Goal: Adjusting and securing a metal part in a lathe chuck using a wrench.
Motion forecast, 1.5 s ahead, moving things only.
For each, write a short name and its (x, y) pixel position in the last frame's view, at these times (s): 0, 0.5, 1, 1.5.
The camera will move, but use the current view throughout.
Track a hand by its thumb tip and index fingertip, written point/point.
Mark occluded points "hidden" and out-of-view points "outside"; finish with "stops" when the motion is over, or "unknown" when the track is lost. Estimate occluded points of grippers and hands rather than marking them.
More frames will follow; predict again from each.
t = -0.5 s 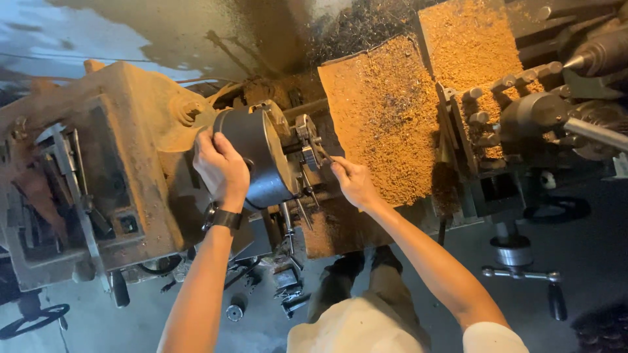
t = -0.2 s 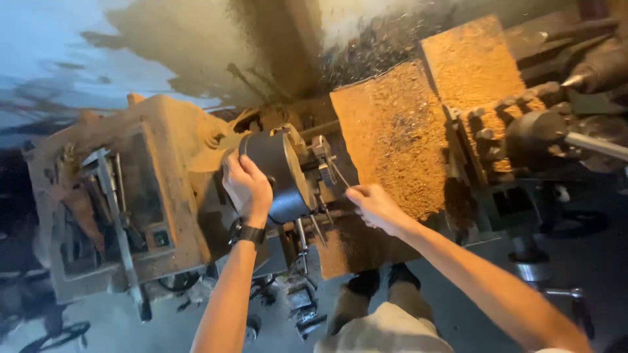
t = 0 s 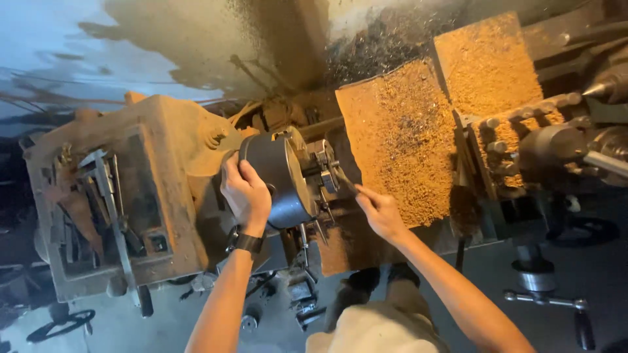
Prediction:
right hand: (359, 195)/(353, 188) (349, 185)/(344, 174) (355, 192)/(356, 203) (352, 179)/(347, 169)

